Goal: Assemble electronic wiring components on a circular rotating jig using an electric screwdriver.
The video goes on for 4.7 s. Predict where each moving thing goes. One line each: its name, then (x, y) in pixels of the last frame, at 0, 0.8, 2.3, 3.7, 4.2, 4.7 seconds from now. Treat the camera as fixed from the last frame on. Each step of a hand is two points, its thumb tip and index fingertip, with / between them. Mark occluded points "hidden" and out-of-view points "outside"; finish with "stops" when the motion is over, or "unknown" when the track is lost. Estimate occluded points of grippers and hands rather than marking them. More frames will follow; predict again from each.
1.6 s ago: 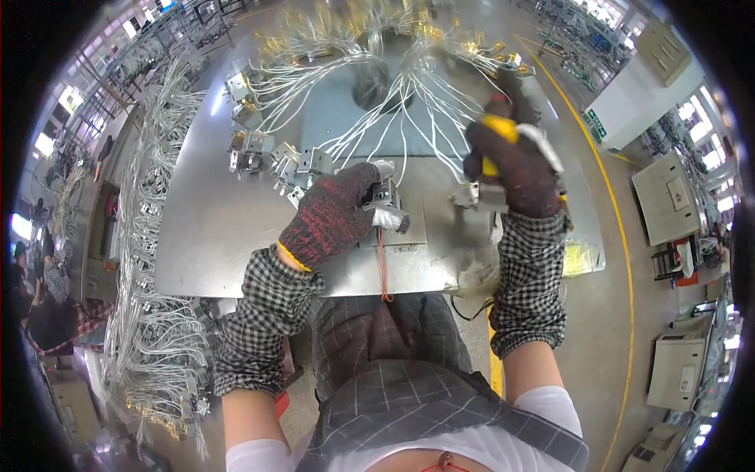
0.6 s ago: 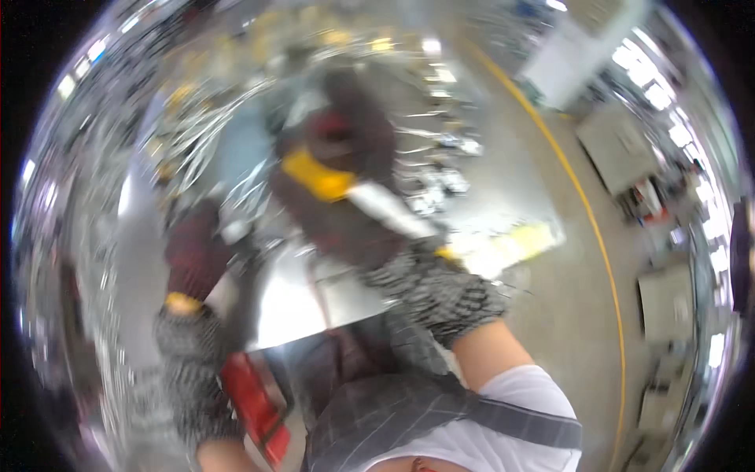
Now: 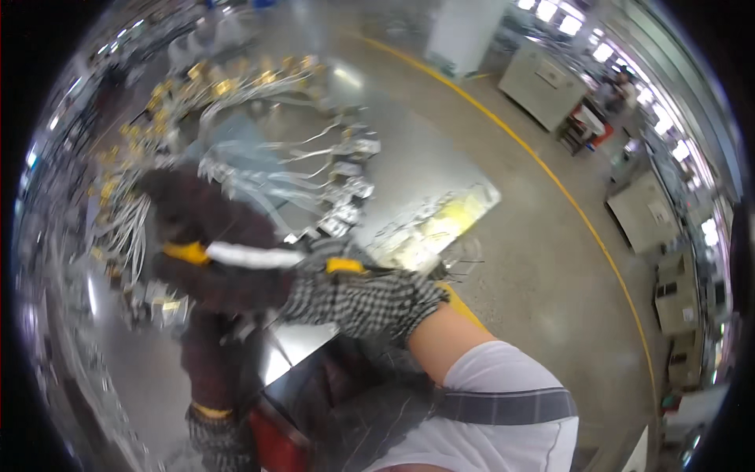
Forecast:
yellow-taped electric screwdriver: (186, 245) (240, 218) (227, 226) (245, 227) (282, 188) (290, 175)
metal thermostat with white lead: (210, 305) (252, 281) (251, 286) (251, 286) hidden hidden
metal thermostat with white lead: hidden hidden (210, 301) (254, 284) (265, 312) (265, 312)
metal thermostat with white lead: hidden hidden hidden (210, 279) (244, 278) (253, 276)
left hand: (238, 326)/(222, 299) (281, 301)/(248, 265) (203, 333)/(173, 294) (286, 304)/(251, 263) (253, 281)/(235, 241) (275, 294)/(249, 250)
right hand: (166, 274)/(167, 183) (201, 208)/(257, 86) (198, 227)/(223, 121) (221, 226)/(242, 123) (257, 153)/(228, 194) (283, 139)/(294, 97)

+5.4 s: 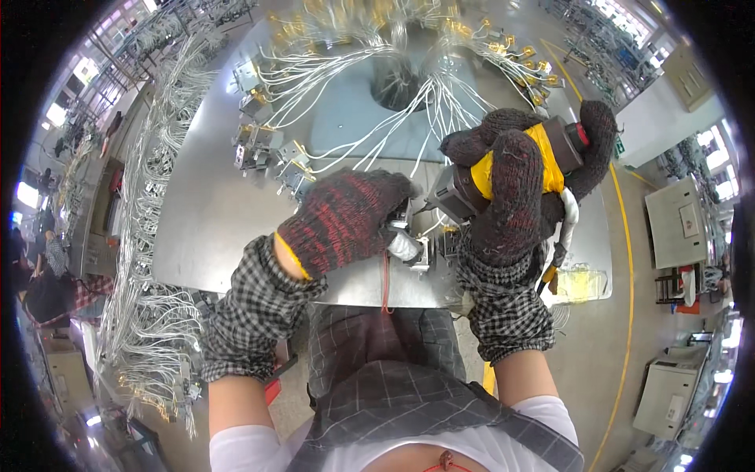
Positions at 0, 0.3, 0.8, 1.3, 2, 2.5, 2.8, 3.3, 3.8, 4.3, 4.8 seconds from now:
yellow-taped electric screwdriver: (510, 168) (501, 166) (491, 161) (494, 167) (563, 169) (500, 168) (488, 164) (540, 161) (503, 166) (496, 164) (548, 173)
metal thermostat with white lead: (421, 251) (421, 251) (421, 251) (421, 251) (456, 255) hidden hidden hidden hidden hidden hidden
metal thermostat with white lead: (399, 217) (406, 217) (404, 212) (404, 212) (452, 215) (446, 221) hidden hidden hidden hidden hidden
metal thermostat with white lead: (297, 182) (297, 182) (352, 216) (357, 214) (418, 210) (408, 210) (397, 212) (444, 225) (443, 232) (443, 232) hidden
metal thermostat with white lead: hidden hidden hidden hidden (317, 185) (317, 185) (346, 207) (401, 209) (408, 212) (404, 210) (441, 226)
metal thermostat with white lead: hidden hidden hidden hidden hidden (307, 165) (307, 165) (307, 165) (331, 188) (351, 206) (401, 206)
left hand: (400, 238)/(405, 191) (405, 239)/(409, 197) (353, 236)/(366, 197) (355, 218)/(370, 193) (434, 245)/(421, 187) (419, 251)/(399, 197) (341, 230)/(355, 177) (421, 229)/(404, 180) (422, 243)/(404, 192) (357, 220)/(361, 171) (429, 240)/(417, 179)
right hand: (503, 132)/(584, 94) (496, 141)/(580, 98) (460, 140)/(546, 87) (472, 137)/(559, 96) (596, 144)/(627, 122) (467, 153)/(553, 96) (457, 145)/(548, 91) (557, 135)/(604, 102) (490, 138)/(576, 90) (450, 146)/(537, 91) (571, 152)/(623, 122)

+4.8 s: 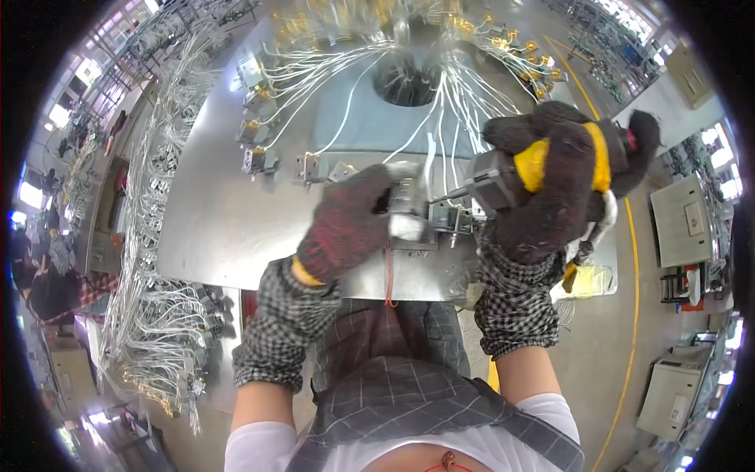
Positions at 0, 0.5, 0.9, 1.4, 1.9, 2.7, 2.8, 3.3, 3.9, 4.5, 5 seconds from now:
yellow-taped electric screwdriver: (551, 163) (500, 163) (493, 160) (491, 164) (493, 167) (555, 167) (523, 163) (502, 160) (492, 151) (650, 258) (653, 339)
bundle of wired metal thermostats: (474, 106) (474, 106) (474, 106) (474, 106) (474, 106) (474, 106) (474, 106) (474, 106) (474, 106) (489, 164) (531, 201)
metal thermostat with white lead: (405, 195) (409, 205) (401, 207) (401, 207) (401, 207) (448, 222) (426, 221) (426, 221) (426, 221) hidden hidden
metal thermostat with white lead: (342, 173) (342, 173) (342, 173) (365, 190) (346, 188) (416, 192) (386, 192) (410, 204) (409, 198) (397, 234) hidden
left hand: (434, 232)/(422, 172) (415, 233)/(406, 177) (327, 164)/(302, 115) (345, 163)/(341, 103) (336, 175)/(332, 123) (422, 222)/(415, 162) (410, 222)/(401, 167) (418, 242)/(413, 182) (417, 234)/(404, 166) (444, 91)/(456, 111) (571, 120)/(567, 100)
right hand: (573, 140)/(624, 112) (479, 148)/(544, 93) (458, 141)/(557, 91) (459, 143)/(555, 96) (461, 141)/(558, 102) (570, 138)/(633, 115) (542, 138)/(616, 108) (483, 139)/(575, 100) (452, 135)/(563, 86) (693, 274)/(709, 229) (679, 361)/(693, 333)

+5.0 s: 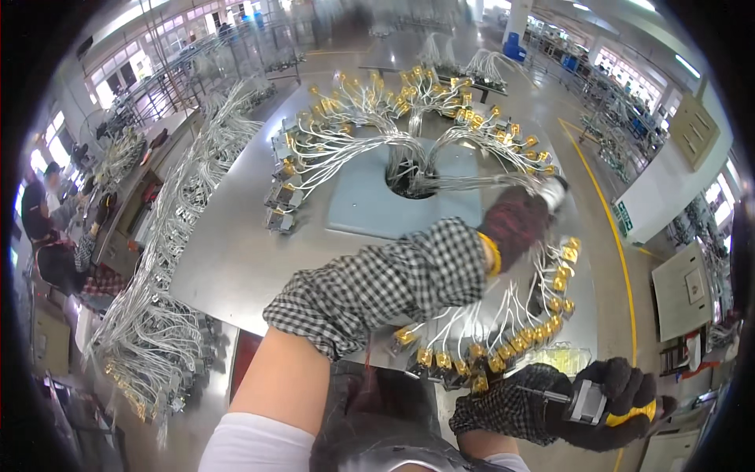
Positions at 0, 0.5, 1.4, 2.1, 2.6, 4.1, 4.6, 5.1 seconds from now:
yellow-taped electric screwdriver: (613, 408) (612, 422) (542, 272) (533, 343) (614, 343) (501, 256) (494, 246) (521, 247)
bundle of wired metal thermostats: (507, 289) (544, 326) outside (127, 373) (137, 359) stops
bundle of wired metal thermostats: (309, 159) (309, 159) (309, 159) (309, 159) (309, 159) (343, 229) (329, 204) (329, 204)
metal thermostat with white lead: hidden hidden hidden hidden hidden (336, 297) (338, 287) (388, 290)
left hand: (550, 213)/(548, 194) (626, 318)/(617, 281) unknown
right hand: (641, 425)/(660, 397) (642, 429)/(662, 406) (579, 277)/(573, 240) (590, 331)/(581, 264) (629, 319)/(647, 269) (510, 231)/(510, 216) (499, 224)/(506, 209) (533, 222)/(555, 202)

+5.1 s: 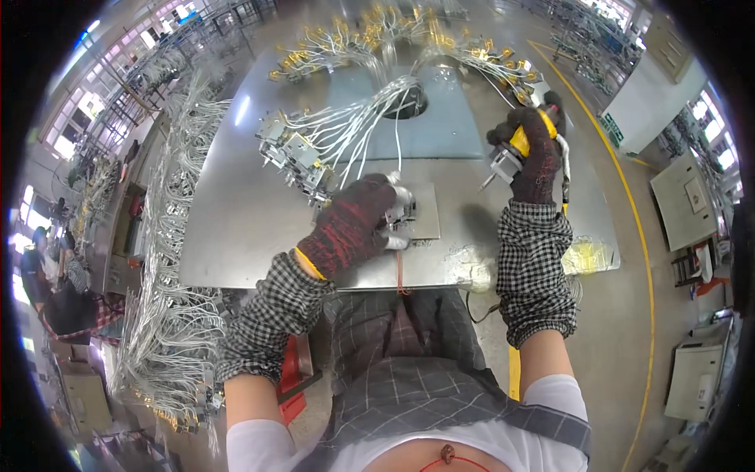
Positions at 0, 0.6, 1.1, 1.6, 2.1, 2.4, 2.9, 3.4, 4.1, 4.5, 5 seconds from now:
yellow-taped electric screwdriver: (523, 142) (497, 137) (483, 151) (479, 151) (469, 141) (493, 129) (477, 141) (472, 140) (465, 146) (465, 143) (469, 152)
bundle of wired metal thermostats: (321, 142) (321, 142) (321, 142) (321, 142) (321, 142) (321, 142) (321, 142) (321, 142) (321, 142) (337, 134) (322, 141)
metal thermostat with white lead: (401, 206) (401, 200) (407, 195) (379, 206) (379, 206) (406, 185) hidden hidden hidden hidden hidden
metal thermostat with white lead: hidden hidden hidden hidden (371, 216) (403, 200) (407, 203) (407, 208) (407, 202) stops
metal thermostat with white lead: hidden hidden hidden hidden hidden (335, 193) (335, 193) (335, 193) (335, 193) (335, 193) (369, 198)
left hand: (402, 236)/(407, 194) (415, 225)/(417, 178) (416, 221)/(415, 173) (365, 244)/(372, 219) (376, 226)/(376, 182) (422, 220)/(411, 170) (417, 226)/(412, 183) (416, 233)/(407, 175) (408, 219)/(406, 169) (333, 149)/(327, 112) (389, 215)/(389, 177)
right hand: (529, 113)/(545, 96) (499, 111)/(555, 73) (476, 148)/(529, 108) (480, 130)/(490, 88) (468, 111)/(483, 85) (498, 108)/(537, 66) (468, 121)/(541, 76) (452, 127)/(529, 70) (450, 132)/(523, 82) (483, 125)/(504, 77) (484, 123)/(501, 85)

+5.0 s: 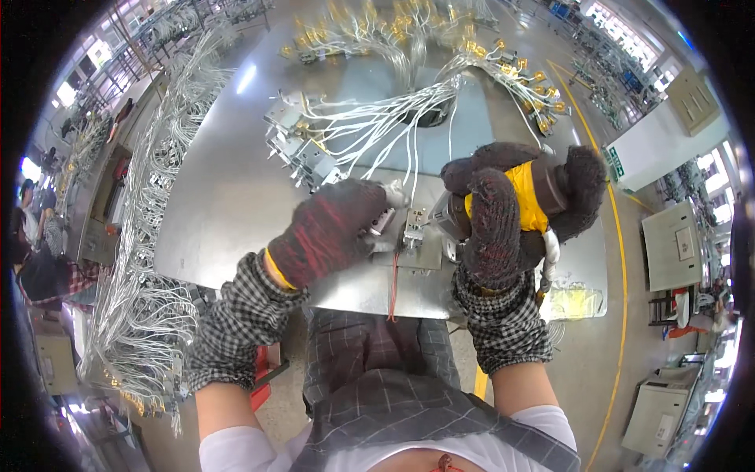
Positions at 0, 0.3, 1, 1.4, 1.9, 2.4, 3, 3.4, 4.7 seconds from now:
yellow-taped electric screwdriver: (507, 201) (507, 194) (530, 191) (521, 192) (513, 198) (507, 193) (515, 196) stops
bundle of wired metal thermostats: (327, 136) (327, 136) (327, 136) (327, 136) (347, 150) (337, 153) (337, 153) (342, 148) (325, 145)
metal thermostat with white lead: (380, 221) (391, 222) (416, 221) (420, 221) (413, 224) stops
metal thermostat with white lead: hidden hidden (338, 232) (338, 232) (338, 232) (338, 232) (338, 232) (338, 232) (386, 222)
left hand: (394, 237)/(401, 196) (396, 247)/(392, 209) (422, 248)/(422, 205) (421, 249)/(423, 205) (316, 135)/(302, 101) (290, 80)/(287, 68) (286, 99)/(279, 62) (313, 137)/(319, 118) (400, 250)/(402, 196)
right hand: (535, 176)/(559, 135) (509, 172)/(572, 132) (523, 167)/(608, 142) (506, 168)/(610, 142) (486, 169)/(583, 138) (490, 170)/(586, 139) (500, 171)/(585, 144) (499, 173)/(580, 148) (552, 176)/(598, 143)

